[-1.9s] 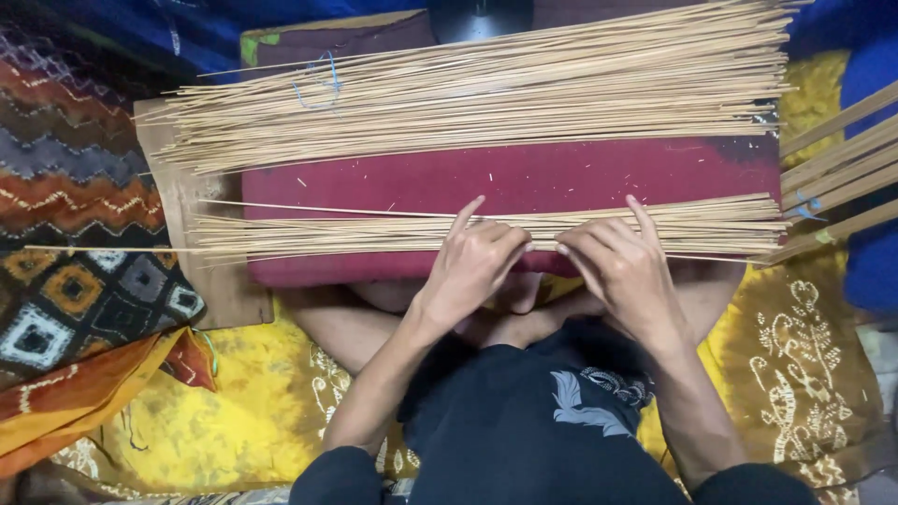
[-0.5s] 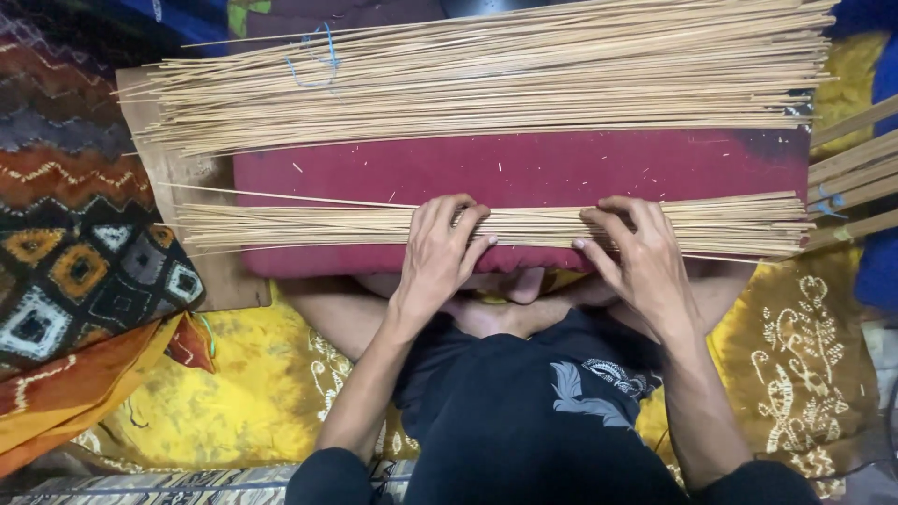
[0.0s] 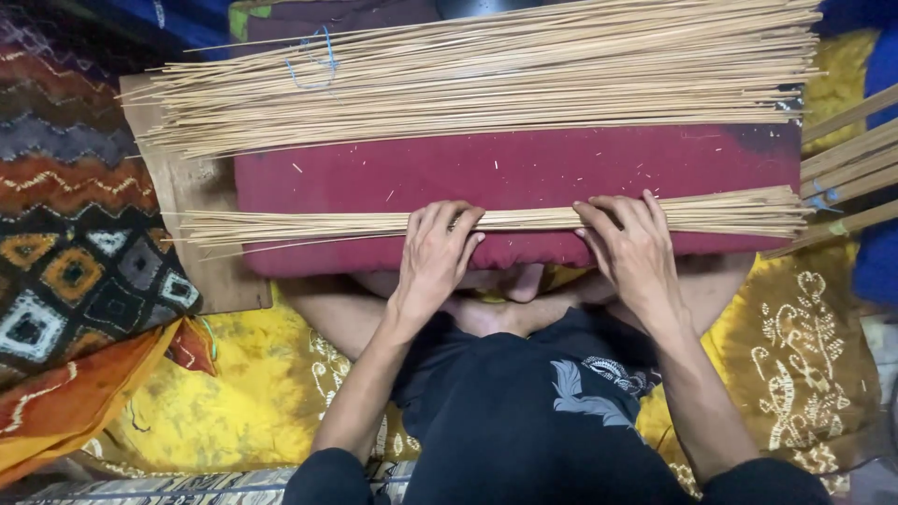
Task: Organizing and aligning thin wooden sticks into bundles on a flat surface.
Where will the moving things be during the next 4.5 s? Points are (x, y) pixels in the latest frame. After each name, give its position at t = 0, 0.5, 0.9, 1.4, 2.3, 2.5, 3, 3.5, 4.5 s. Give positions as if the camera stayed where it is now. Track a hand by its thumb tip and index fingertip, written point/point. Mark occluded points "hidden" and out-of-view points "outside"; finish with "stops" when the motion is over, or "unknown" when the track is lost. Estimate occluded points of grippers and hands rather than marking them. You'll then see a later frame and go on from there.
left hand: (483, 234)/(483, 213) (482, 229)/(484, 214) (477, 228)/(486, 210) (511, 252)/(504, 198) (504, 242)/(492, 191) (511, 264)/(501, 213) (512, 261)/(501, 210) (509, 263)/(500, 214) (507, 269)/(500, 224)
right hand: (581, 230)/(579, 210) (596, 227)/(573, 192) (579, 228)/(574, 196) (572, 224)/(572, 192) (574, 235)/(579, 214) (574, 234)/(573, 222) (548, 255)/(573, 203) (556, 230)/(571, 195) (533, 233)/(534, 232)

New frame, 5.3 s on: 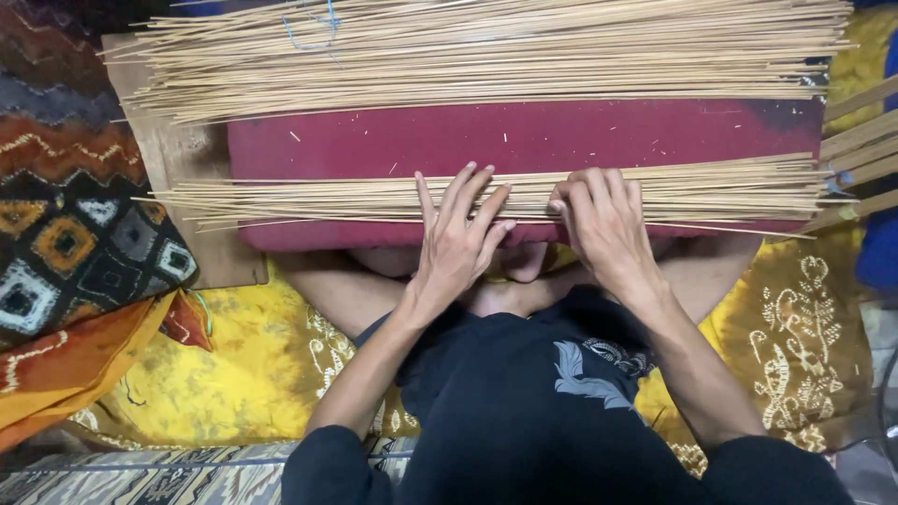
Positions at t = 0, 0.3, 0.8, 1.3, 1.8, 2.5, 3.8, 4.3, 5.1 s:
small bundle of thin wooden sticks: (497, 198) (499, 198) (498, 201) (492, 202) (494, 203) (496, 205) (503, 222) (505, 219) (484, 229)
left hand: (514, 223)/(509, 185) (511, 204)/(510, 197) (509, 204)/(511, 198) (511, 207)/(514, 205) (511, 208)/(513, 206) (512, 206)/(516, 201) (475, 223)/(479, 218) (475, 224)/(479, 216) (488, 237)/(482, 226)
right hand: (553, 200)/(560, 195) (552, 201)/(557, 194) (542, 204)/(543, 198) (544, 198)/(547, 198) (589, 193)/(580, 201) (570, 241)/(573, 217) (577, 243)/(589, 220) (582, 235)/(595, 215) (601, 234)/(610, 218)

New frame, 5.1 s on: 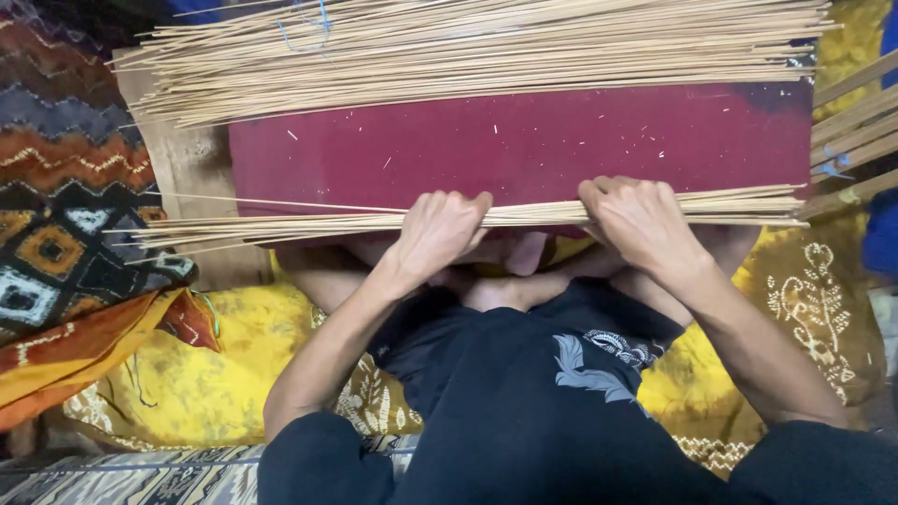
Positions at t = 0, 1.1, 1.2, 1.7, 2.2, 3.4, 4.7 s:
small bundle of thin wooden sticks: (474, 217) (403, 216) (389, 219) (385, 203) (384, 215) (369, 220) (377, 213)
left hand: (479, 225)/(472, 214) (504, 211)/(501, 205) (509, 213)/(508, 208) (507, 209)/(509, 201) (503, 209)/(500, 208) (499, 213)/(503, 207) (499, 208)/(495, 211)
right hand: (593, 220)/(601, 203) (767, 173)/(688, 154) (743, 175)/(671, 154) (746, 196)/(683, 136) (647, 214)/(649, 204) (609, 205)/(614, 205) (737, 193)/(728, 175)

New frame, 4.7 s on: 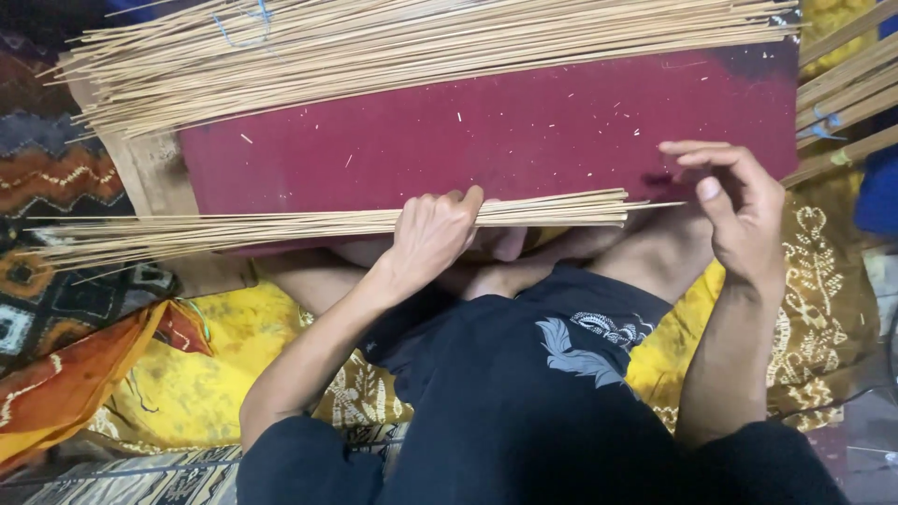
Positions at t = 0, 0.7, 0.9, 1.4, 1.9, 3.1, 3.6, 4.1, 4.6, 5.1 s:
small bundle of thin wooden sticks: (334, 224) (338, 224) (340, 222) (330, 202) (360, 208) (375, 201) (376, 201) (368, 206) (371, 197) (372, 187)
left hand: (461, 209)/(456, 213) (478, 202)/(470, 213) (475, 204)/(473, 203) (423, 197)/(418, 188) (447, 208)/(433, 193) (457, 217)/(448, 160) (450, 211)/(443, 176) (441, 214)/(434, 179) (421, 210)/(420, 178) (423, 198)/(425, 161)
right hand: (695, 180)/(687, 161) (643, 234)/(660, 109) (531, 238)/(539, 169) (602, 186)/(608, 172) (512, 197)/(558, 178) (502, 205)/(508, 153) (510, 195)/(515, 165) (503, 204)/(504, 164) (501, 200)/(495, 168) (505, 187)/(501, 154)

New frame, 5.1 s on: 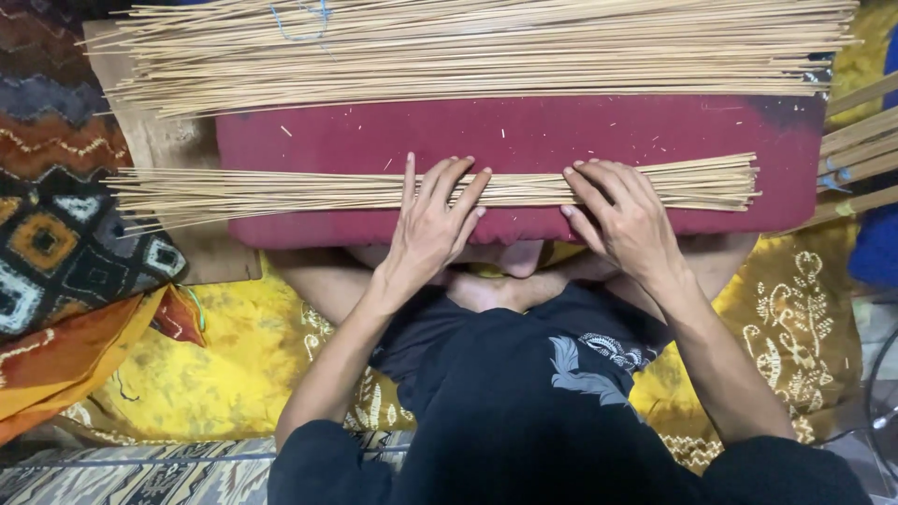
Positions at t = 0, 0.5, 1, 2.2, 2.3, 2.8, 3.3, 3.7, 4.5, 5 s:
small bundle of thin wooden sticks: (435, 191) (436, 192) (435, 194) (438, 188) (438, 188) (439, 187) (436, 184) (460, 170) stops
left hand: (481, 207)/(491, 171) (490, 209)/(491, 181) (490, 218)/(491, 191) (490, 215)/(477, 164) (489, 215)/(476, 166) (484, 208)/(473, 166) (508, 215)/(498, 162) (529, 156)/(520, 118) (560, 28)/outside (558, 61)/(549, 60)
right hand: (565, 204)/(565, 172) (567, 202)/(558, 181) (564, 197)/(554, 165) (552, 199)/(559, 171) (551, 198)/(559, 171) (581, 206)/(566, 172) (575, 198)/(568, 169) (588, 130)/(586, 114) (608, 8)/(612, 7) (615, 68)/(617, 55)

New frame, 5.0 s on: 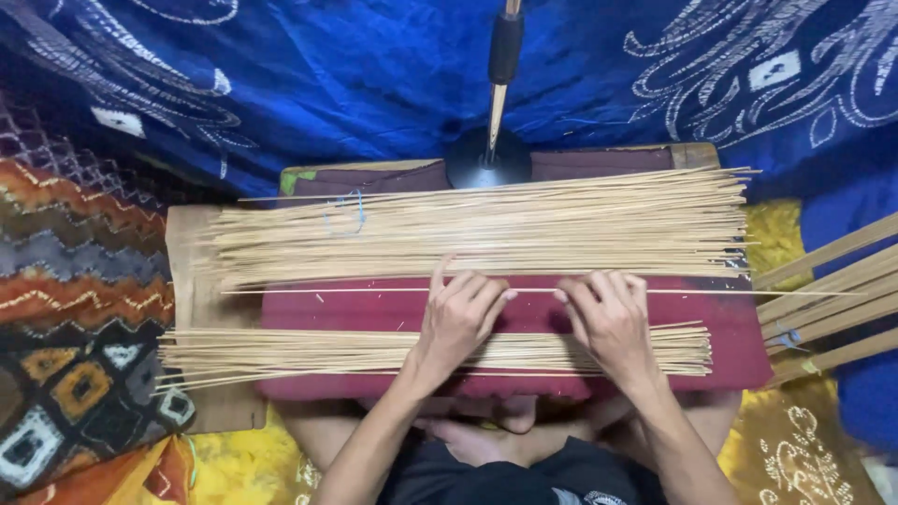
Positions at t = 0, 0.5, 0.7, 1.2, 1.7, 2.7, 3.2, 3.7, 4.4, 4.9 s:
single thin wooden stick: (544, 290) (684, 374) (697, 396) (701, 412) (714, 416) (592, 397) (518, 398) (406, 397) (358, 398) (349, 381)
left hand: (513, 292)/(507, 289) (492, 361)/(485, 355) (490, 381)/(488, 375) (500, 404)/(502, 398) (509, 415)/(516, 408) (512, 406)/(515, 402) (492, 394)/(498, 389) (516, 402)/(520, 397) (514, 399)/(518, 390) (487, 388)/(484, 387)
right hand: (559, 294)/(559, 285) (572, 363)/(580, 355) (560, 384)/(562, 378) (559, 407)/(575, 408) (554, 415)/(556, 409) (555, 406)/(546, 400) (596, 399)/(585, 388) (558, 405)/(551, 401) (578, 399)/(570, 394) (577, 398)/(579, 387)

